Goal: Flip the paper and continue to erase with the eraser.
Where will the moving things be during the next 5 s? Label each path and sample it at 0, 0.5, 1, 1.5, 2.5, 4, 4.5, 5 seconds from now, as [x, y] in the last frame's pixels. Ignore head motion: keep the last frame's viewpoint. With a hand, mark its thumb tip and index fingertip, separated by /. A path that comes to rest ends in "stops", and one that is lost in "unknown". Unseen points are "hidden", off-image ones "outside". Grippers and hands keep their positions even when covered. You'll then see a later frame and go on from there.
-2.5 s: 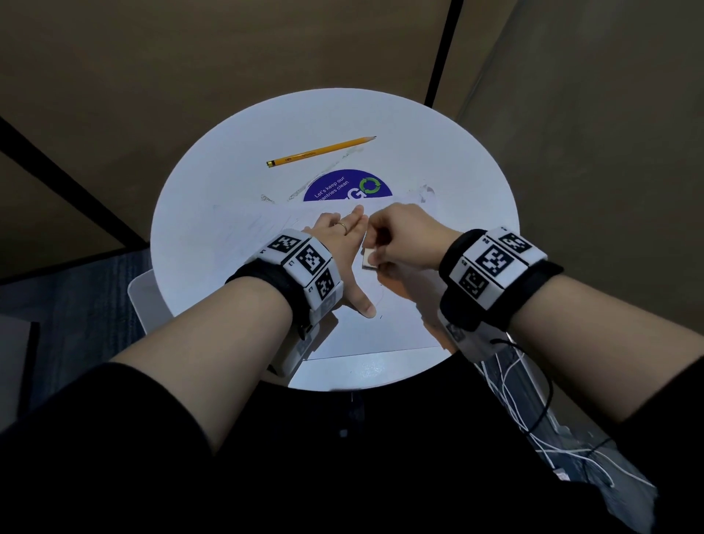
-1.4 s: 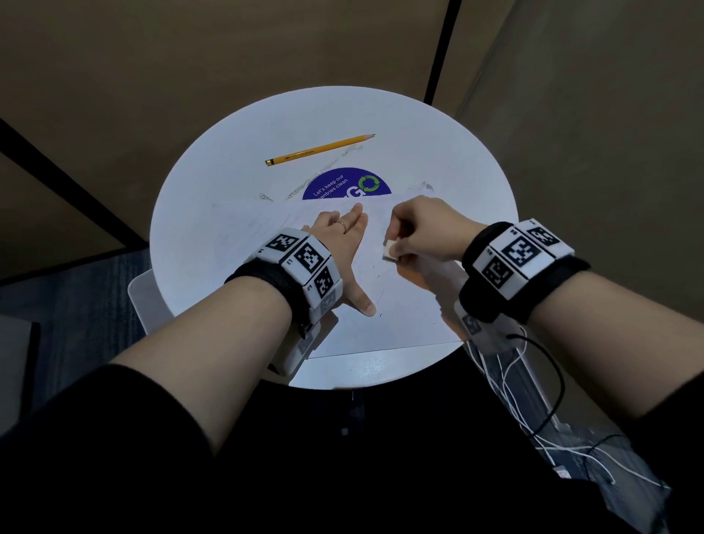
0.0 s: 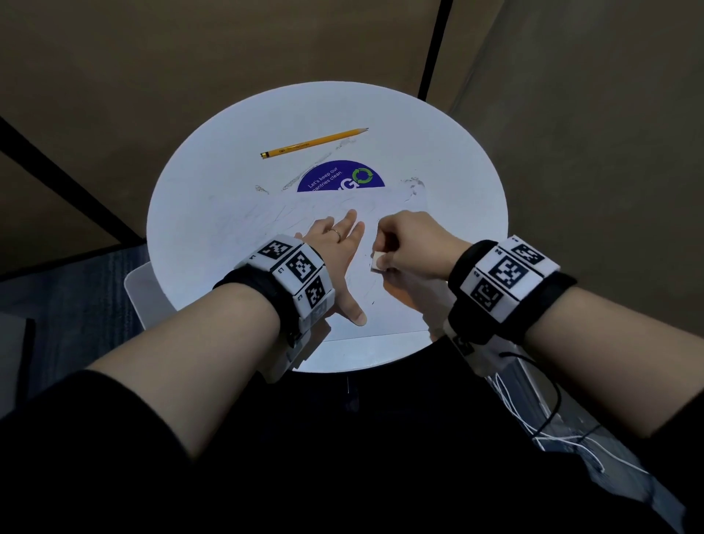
small white eraser: [377, 262] [370, 287] [370, 290] [379, 265] [406, 294] [387, 209] [370, 223] [382, 229]
right hand: [376, 259]/[379, 250] [369, 290]/[373, 280] [369, 292]/[376, 280] [378, 267]/[377, 254] [403, 302]/[401, 292] [384, 208]/[385, 200] [368, 219]/[367, 211] [382, 231]/[381, 224]

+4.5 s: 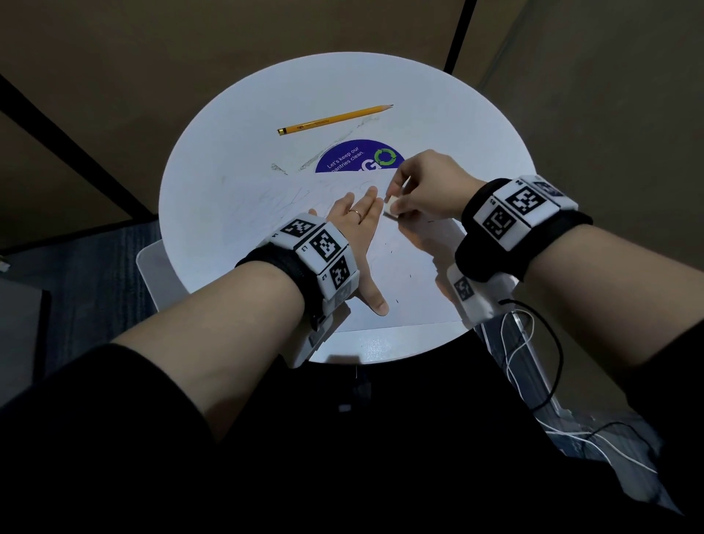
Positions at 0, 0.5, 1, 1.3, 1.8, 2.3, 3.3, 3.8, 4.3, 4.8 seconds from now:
small white eraser: [392, 208] [405, 215] [393, 244] [395, 237] [381, 256] [395, 260] [405, 278] [453, 217] [435, 223] [424, 248]
left hand: [382, 311]/[377, 196] [383, 310]/[377, 196] [383, 310]/[379, 195] [383, 310]/[379, 195] [383, 313]/[382, 206] [382, 312]/[395, 210] [381, 312]/[394, 205] [350, 272]/[349, 185] [410, 288]/[418, 202] [412, 290]/[420, 200]
right hand: [390, 204]/[389, 194] [405, 217]/[403, 209] [392, 245]/[393, 235] [391, 239]/[397, 227] [381, 256]/[381, 246] [394, 264]/[390, 259] [403, 274]/[395, 275] [453, 218]/[450, 213] [428, 225]/[447, 218] [421, 244]/[435, 242]

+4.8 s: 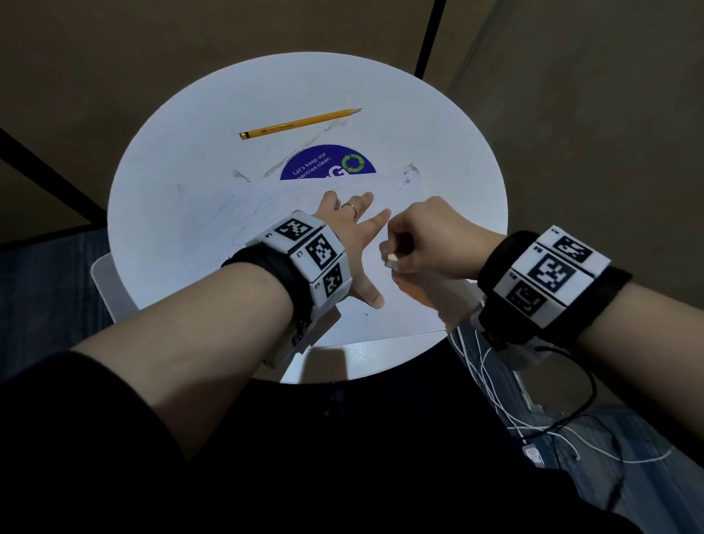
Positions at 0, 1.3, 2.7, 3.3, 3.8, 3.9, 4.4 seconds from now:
small white eraser: [392, 261] [396, 206] [341, 261] [339, 189] [341, 177] [328, 191] [330, 182]
left hand: [381, 302]/[388, 209] [378, 303]/[375, 198] [333, 307]/[320, 202] [330, 291]/[316, 194] [328, 282]/[315, 185] [328, 282]/[317, 183] [326, 282]/[312, 179]
right hand: [389, 256]/[402, 255] [391, 206]/[396, 204] [338, 258]/[347, 254] [339, 191]/[342, 186] [338, 176]/[343, 172] [330, 186]/[334, 183] [326, 183]/[332, 175]

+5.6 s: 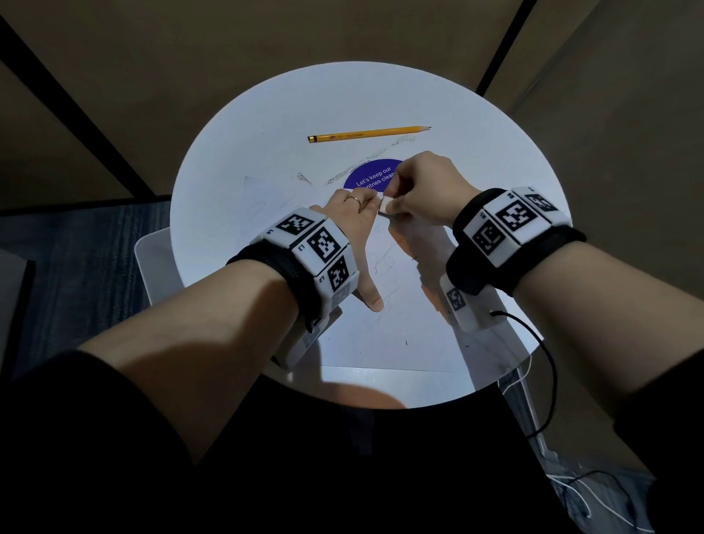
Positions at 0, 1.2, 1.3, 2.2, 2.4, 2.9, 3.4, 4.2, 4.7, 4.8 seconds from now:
small white eraser: [386, 207] [390, 206] [391, 198] [391, 224] [395, 199] [389, 202] [384, 222] [384, 226] [404, 223] [403, 226]
right hand: [387, 206]/[388, 201] [391, 205]/[392, 199] [392, 195]/[392, 186] [391, 222]/[391, 217] [394, 202]/[398, 195] [389, 203]/[392, 198] [387, 222]/[387, 218] [385, 224]/[387, 216] [402, 219]/[400, 207] [399, 225]/[394, 218]

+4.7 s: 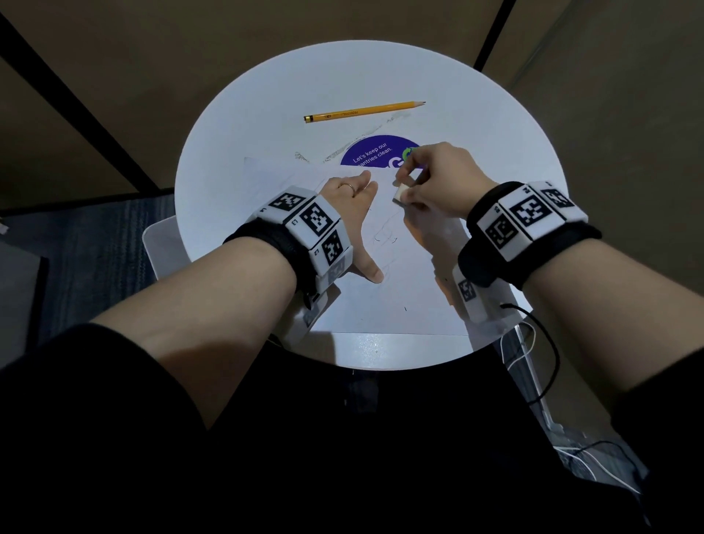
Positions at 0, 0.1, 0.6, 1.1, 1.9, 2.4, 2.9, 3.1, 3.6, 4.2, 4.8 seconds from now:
small white eraser: [400, 196] [399, 199] [397, 212] [400, 201] [393, 213] [396, 201] [388, 217] [393, 207] [393, 221] [387, 223] [392, 213]
left hand: [380, 274]/[372, 176] [381, 274]/[374, 178] [380, 276]/[380, 183] [378, 278]/[384, 185] [378, 282]/[384, 185] [378, 281]/[385, 185] [377, 283]/[384, 187] [378, 281]/[384, 186] [378, 282]/[377, 183] [377, 281]/[372, 181] [378, 282]/[379, 184]
right hand: [398, 192]/[396, 181] [395, 198]/[391, 192] [394, 212]/[395, 211] [397, 194]/[393, 192] [389, 209]/[392, 193] [390, 193]/[394, 191] [384, 214]/[391, 212] [390, 202]/[395, 204] [390, 220]/[393, 217] [385, 218]/[389, 219] [391, 213]/[396, 211]

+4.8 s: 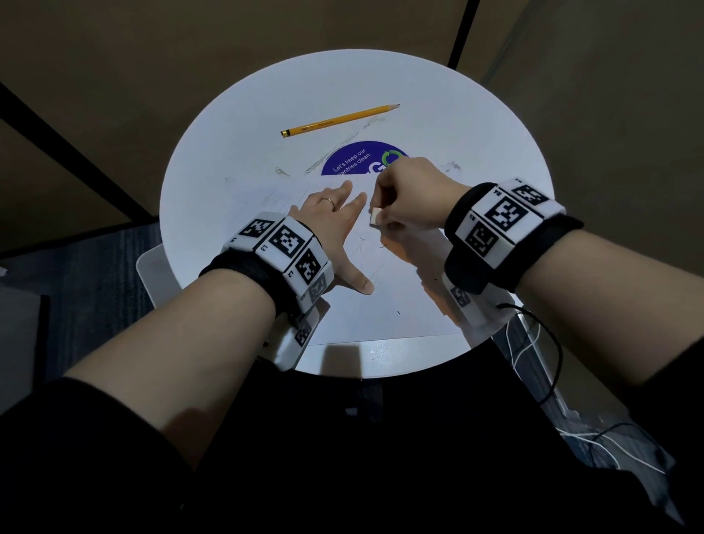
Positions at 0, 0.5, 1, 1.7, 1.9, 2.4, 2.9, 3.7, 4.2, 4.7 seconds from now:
small white eraser: [376, 218] [374, 240] [376, 221] [373, 221] [374, 243] [370, 221] [372, 231] [382, 259] [379, 256] [375, 263]
left hand: [369, 287]/[362, 190] [368, 287]/[363, 190] [369, 287]/[364, 190] [370, 288]/[363, 189] [369, 289]/[365, 191] [370, 289]/[364, 191] [370, 287]/[364, 189] [370, 287]/[362, 189] [369, 290]/[361, 190] [350, 310]/[343, 202]
right hand: [375, 217]/[380, 215] [376, 241]/[379, 236] [376, 220]/[376, 215] [378, 219]/[376, 216] [377, 244]/[380, 238] [374, 224]/[371, 218] [378, 230]/[377, 230] [384, 259]/[388, 256] [379, 260]/[374, 254] [376, 260]/[380, 255]

